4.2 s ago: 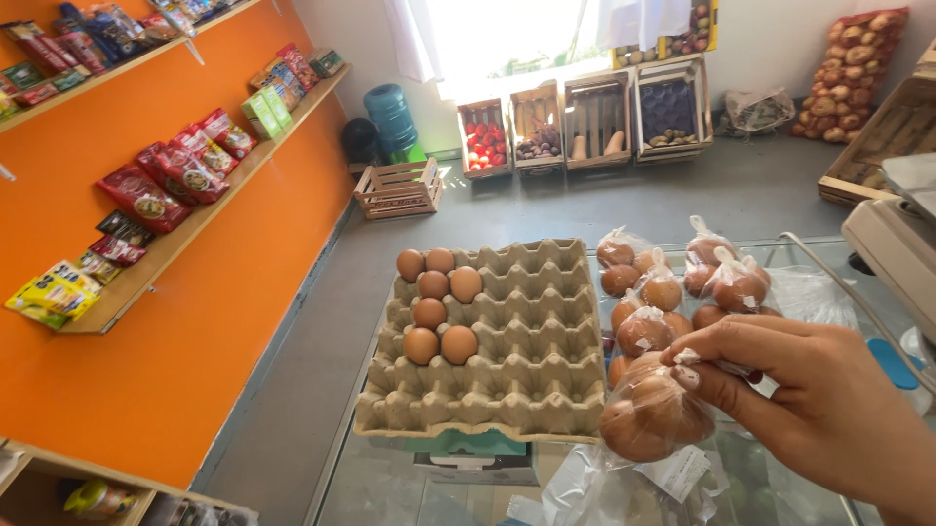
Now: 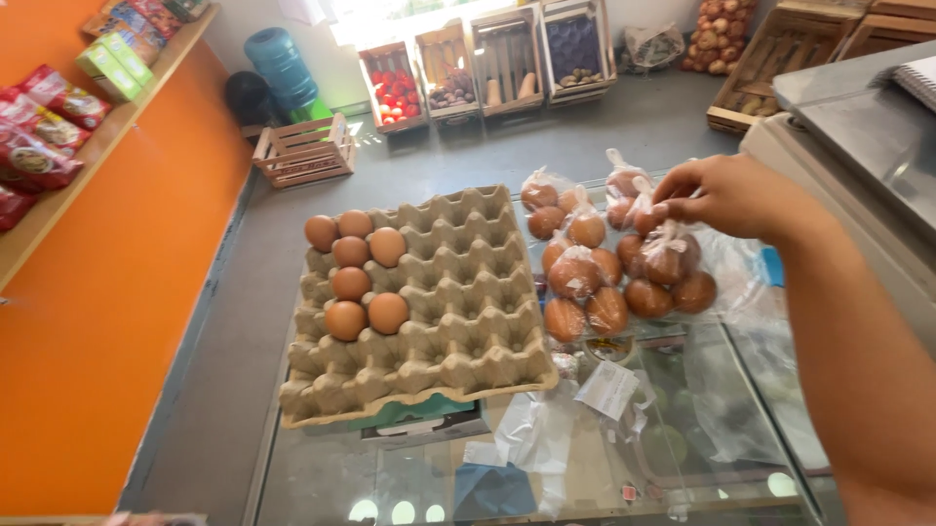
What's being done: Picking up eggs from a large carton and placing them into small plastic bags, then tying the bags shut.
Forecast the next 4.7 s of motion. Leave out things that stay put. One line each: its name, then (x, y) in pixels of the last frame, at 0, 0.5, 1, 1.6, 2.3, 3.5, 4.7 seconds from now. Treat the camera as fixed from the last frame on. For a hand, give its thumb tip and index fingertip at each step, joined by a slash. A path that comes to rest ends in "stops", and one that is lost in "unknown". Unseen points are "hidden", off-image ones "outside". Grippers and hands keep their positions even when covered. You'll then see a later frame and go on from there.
small clear plastic bag: hidden hidden hidden (723, 247) (728, 237) (587, 378) (598, 436)
right hand: (659, 212)/(663, 212) (737, 327)/(695, 258) (772, 188)/(750, 167) (727, 235)/(740, 217) (771, 170)/(741, 161) (606, 339)/(580, 297) (642, 462)/(617, 464)

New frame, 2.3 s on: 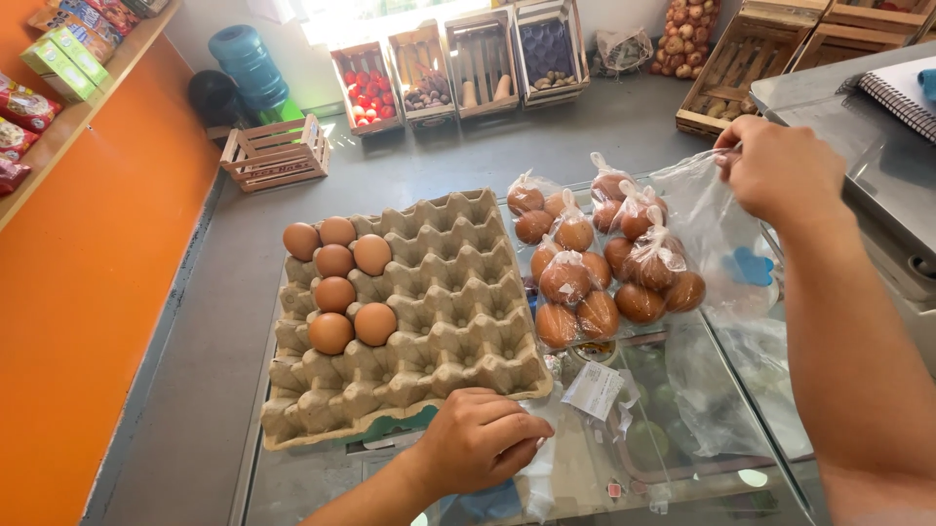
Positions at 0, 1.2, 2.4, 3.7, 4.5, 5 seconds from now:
small clear plastic bag: (709, 234) (593, 378) (612, 436) (498, 423) (441, 345) (421, 352)
brown egg: (371, 254) (371, 254) (371, 254) (371, 254) (376, 256) (417, 332)
left hand: (541, 429)/(544, 432) (552, 330)/(533, 307) (542, 507)/(555, 453) (469, 467)/(461, 446) (411, 378)/(413, 377) (434, 372)/(410, 366)
right hand: (748, 168)/(719, 160) (611, 339)/(579, 297) (671, 463)/(636, 465) (554, 475)/(530, 441) (378, 259)/(366, 243) (429, 346)/(415, 305)

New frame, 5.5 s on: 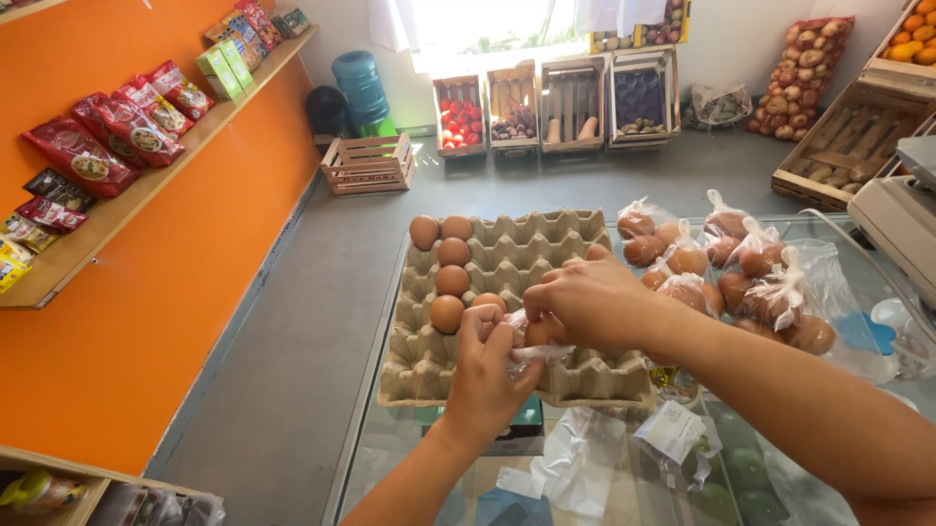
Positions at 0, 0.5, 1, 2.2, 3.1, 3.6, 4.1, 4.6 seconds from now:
small clear plastic bag: (538, 342) (579, 356) (561, 349) (553, 349) (554, 348) (568, 342) (563, 340) (568, 330)
brown egg: (543, 332) (578, 351) hidden (557, 342) hidden hidden hidden hidden
brown egg: (487, 305) (486, 315) (566, 321) (539, 346) hidden hidden hidden hidden
brown egg: (446, 313) (446, 313) (446, 313) (444, 305) (563, 334) (569, 339) (567, 342) (573, 337)
left hand: (533, 357)/(516, 351) (557, 370)/(553, 364) (564, 365)/(533, 344) (539, 370)/(535, 349) (544, 353)/(555, 319) (543, 344)/(551, 323) (527, 326)/(530, 325) (543, 322)/(523, 336)
right hand: (550, 324)/(542, 324) (493, 314)/(493, 306) (572, 325)/(566, 301) (458, 318)/(441, 294) (575, 353)/(560, 316) (600, 340)/(571, 311) (592, 332)/(590, 316) (606, 300)/(627, 303)

